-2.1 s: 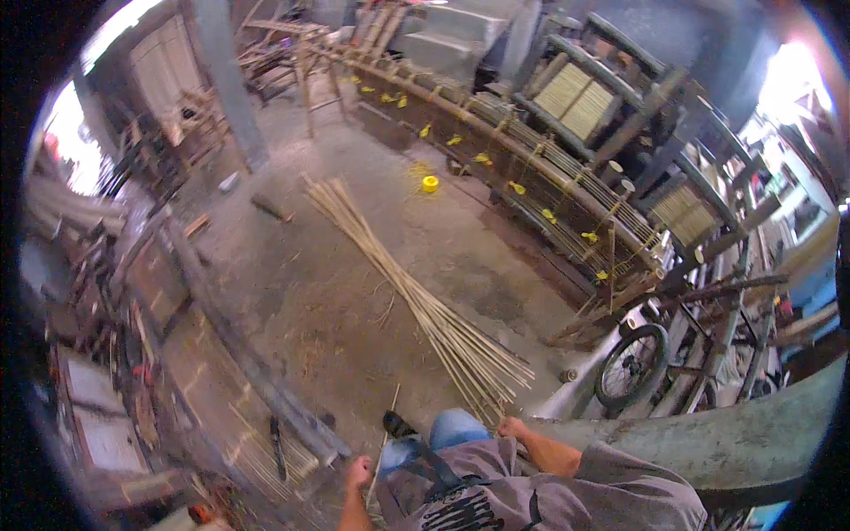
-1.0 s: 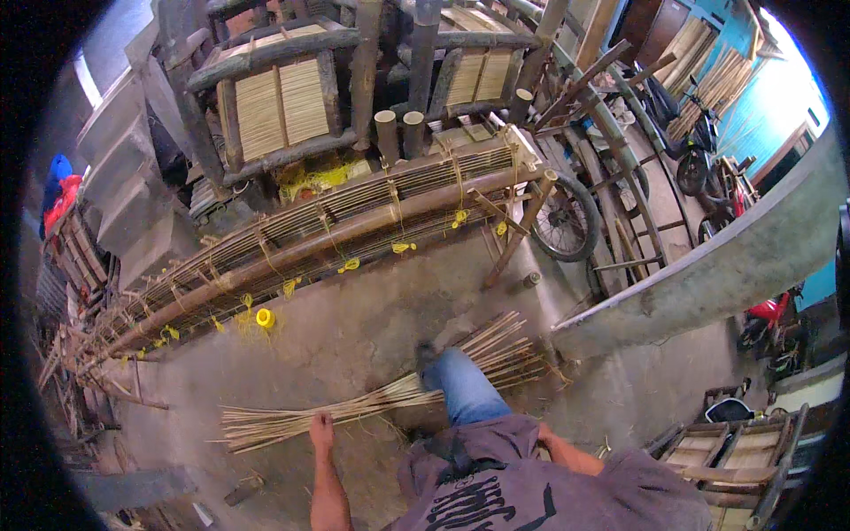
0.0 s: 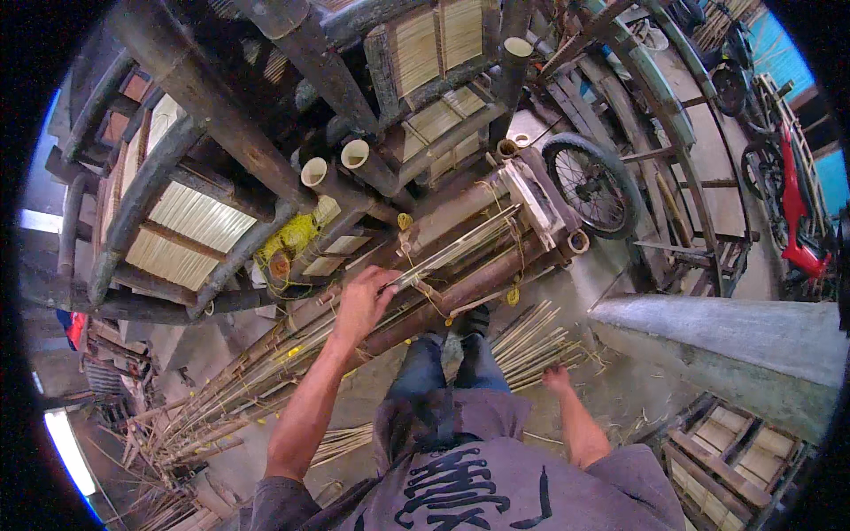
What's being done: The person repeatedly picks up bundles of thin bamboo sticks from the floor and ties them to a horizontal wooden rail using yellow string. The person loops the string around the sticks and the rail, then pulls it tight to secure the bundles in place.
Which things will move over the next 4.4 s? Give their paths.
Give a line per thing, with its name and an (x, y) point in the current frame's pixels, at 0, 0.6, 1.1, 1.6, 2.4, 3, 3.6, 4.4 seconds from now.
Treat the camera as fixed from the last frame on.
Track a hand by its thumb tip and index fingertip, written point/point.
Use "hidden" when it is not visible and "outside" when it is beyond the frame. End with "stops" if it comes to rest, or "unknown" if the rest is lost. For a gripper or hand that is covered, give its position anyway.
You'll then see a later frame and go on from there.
thin bamboo strip: (332, 319) (331, 326) (339, 330) (335, 324) (337, 325) (297, 361) (377, 295) (383, 274)
yellow string bundle: (449, 320) (452, 329) (457, 342) (372, 219) (374, 214) (379, 204) hidden hidden
yellow string bundle: (404, 220) (404, 220) (404, 220) (389, 193) (362, 146) (447, 334) hidden hidden
yellow string bundle: (513, 295) hidden hidden hidden hidden hidden (551, 283) (444, 73)
left hand: (394, 289)/(396, 276) (420, 283)/(423, 274) (428, 287)/(428, 279) (430, 275)/(429, 273) (425, 277)/(422, 272) (403, 193)/(407, 211) (505, 234)/(498, 227) (490, 148)/(497, 173)
right hand: (544, 366)/(542, 369) (479, 321)/(484, 308) (463, 303)/(461, 304) (377, 205)/(389, 213) (365, 189)/(367, 199) (430, 364)/(440, 359) (528, 221)/(531, 218) (497, 310)/(505, 311)

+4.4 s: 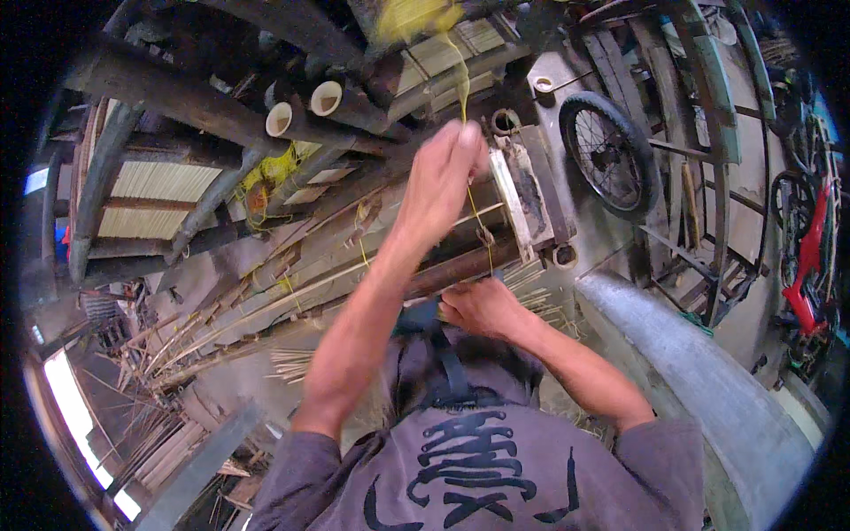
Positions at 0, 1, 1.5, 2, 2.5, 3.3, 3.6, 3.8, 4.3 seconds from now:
thin bamboo strip: (312, 287) (237, 332) (247, 323) (252, 316) (251, 321) (292, 296) stops
yellow string bundle: hidden (224, 345) (309, 234) (289, 217) hidden hidden hidden hidden hidden
yellow string bundle: hidden hidden hidden hidden (198, 360) (218, 273) (259, 250) hidden hidden
yellow string bundle: hidden hidden hidden hidden hidden hidden hidden (291, 362) (255, 242)
left hand: (460, 131)/(469, 158) (304, 295)/(301, 282) (299, 296)/(303, 295) (263, 216)/(275, 212) (259, 321)/(263, 315) (243, 253)/(247, 263) (204, 270)/(209, 264) (215, 322)/(217, 315) (235, 330)/(236, 325)
right hand: (452, 306)/(462, 306) (214, 316)/(229, 303) (323, 362)/(328, 359) (315, 385)/(304, 363) (195, 342)/(197, 330) (285, 370)/(287, 364) (261, 383)/(259, 365) (235, 379)/(236, 374) (199, 295)/(207, 296)

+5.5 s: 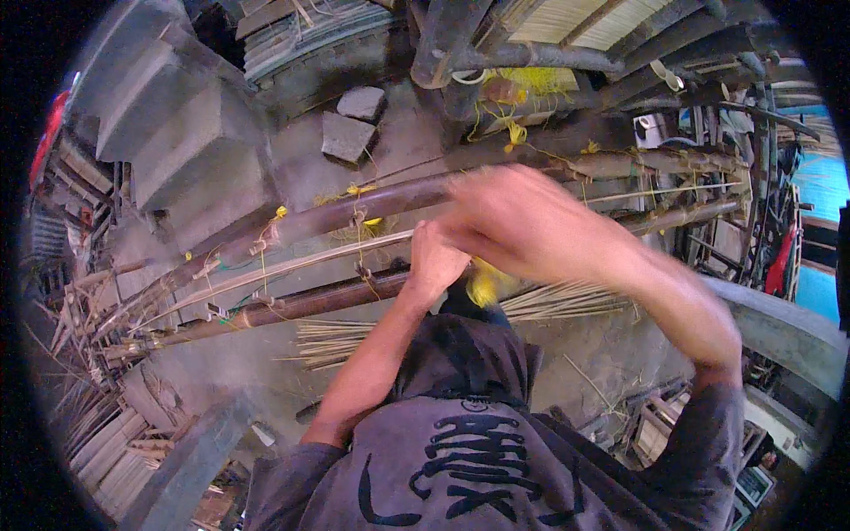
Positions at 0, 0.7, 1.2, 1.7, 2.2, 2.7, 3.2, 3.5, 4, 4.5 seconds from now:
thin bamboo strip: (405, 236) (493, 221) (493, 221) (443, 227) (465, 226) (465, 226) (456, 222) (453, 231) (422, 233) (422, 233)
yellow string bundle: (486, 284) (415, 166) hidden hidden hidden hidden hidden hidden hidden hidden
yellow string bundle: hidden hidden hidden (284, 246) (365, 226) (392, 116) hidden hidden hidden hidden
yellow string bundle: hidden hidden hidden hidden hidden hidden (215, 237) (234, 208) (205, 171) hidden
left hand: (473, 233)/(464, 225) (489, 165)/(487, 182) (369, 142)/(365, 142) (372, 248)/(370, 242) (368, 189)/(376, 201) (297, 158)/(297, 157) (270, 273)/(272, 265) (282, 269)/(280, 266) (288, 180)/(287, 196) (205, 282)/(214, 279)
right hand: (479, 226)/(482, 212) (443, 315)/(448, 311) (386, 323)/(384, 304) (328, 153)/(351, 157) (337, 325)/(351, 323) (331, 357)/(349, 321) (201, 292)/(202, 280) (240, 213)/(249, 203) (283, 343)/(272, 332) (234, 343)/(237, 337)

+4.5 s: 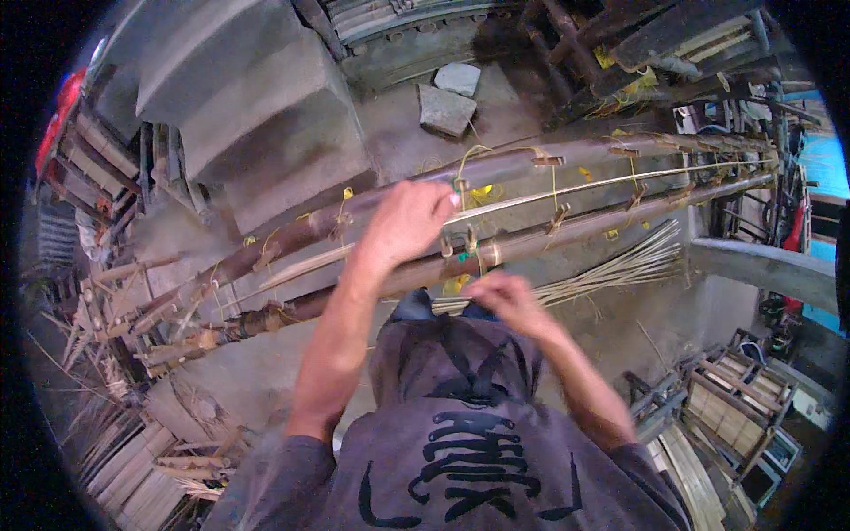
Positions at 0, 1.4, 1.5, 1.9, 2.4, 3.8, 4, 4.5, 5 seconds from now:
thin bamboo strip: (624, 178) (624, 178) (624, 178) (624, 178) (624, 178) (561, 192) (550, 194) (550, 194) (548, 204)
yellow string bundle: (458, 284) (471, 114) (434, 157) (439, 150) hidden hidden hidden hidden hidden
yellow string bundle: hidden (480, 254) (501, 256) (559, 234) (533, 238) hidden hidden hidden hidden
yellow string bundle: hidden hidden hidden hidden hidden (325, 204) (352, 80) hidden hidden
left hand: (459, 200)/(450, 204) (428, 142)/(420, 159) (417, 140)/(402, 152) (553, 260)/(566, 204) (401, 179)/(398, 158) (340, 258)/(344, 258) (335, 177)/(338, 193) (256, 226)/(261, 225) (286, 284)/(289, 281)
right hand: (479, 286)/(477, 279) (464, 336)/(460, 333) (514, 330)/(498, 328) (556, 309)/(531, 302) (536, 325)/(528, 331) (346, 345)/(353, 341) (340, 346)/(346, 343) (306, 339)/(309, 329) (247, 213)/(262, 205)

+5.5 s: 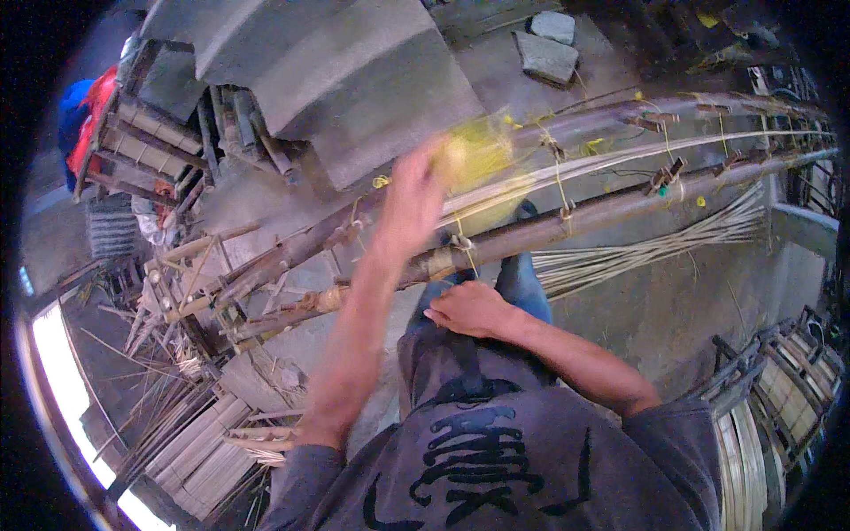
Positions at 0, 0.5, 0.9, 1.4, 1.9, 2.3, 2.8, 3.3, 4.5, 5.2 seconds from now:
thin bamboo strip: (691, 141) (691, 141) (688, 137) (655, 143) (641, 171) (610, 241) (610, 241) (610, 241) hidden hidden
yellow string bundle: hidden hidden hidden hidden (366, 385) (373, 311) (337, 290) (326, 286) hidden hidden
left hand: (448, 155)/(454, 163) (342, 211)/(355, 215) (374, 253)/(375, 249) (356, 262)/(357, 252) (362, 259)/(366, 250) (306, 268)/(321, 272) (307, 218)/(316, 226) (318, 222)/(324, 227) (581, 103)/(582, 87) (711, 182)/(715, 165)
right hand: (440, 315)/(449, 313) (417, 317)/(412, 296) (264, 251)/(266, 239) (274, 259)/(306, 247) (338, 351)/(351, 346) (402, 275)/(407, 289) (362, 332)/(375, 328) (351, 295)/(363, 289) (590, 330)/(590, 326) (642, 246)/(640, 249)

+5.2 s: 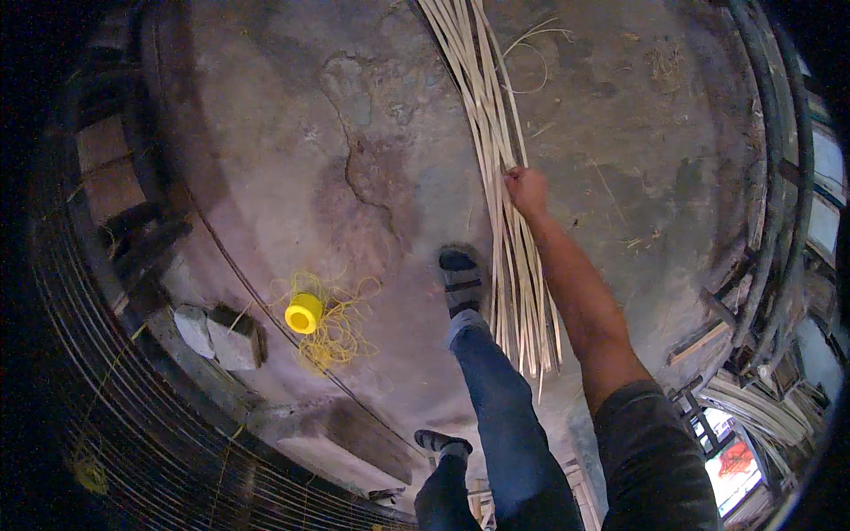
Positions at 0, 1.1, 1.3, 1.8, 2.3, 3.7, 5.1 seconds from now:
thin bamboo strip: (518, 153) (612, 200) hidden hidden hidden hidden hidden
right hand: (505, 177)/(510, 176) (619, 293)/(623, 284) unknown

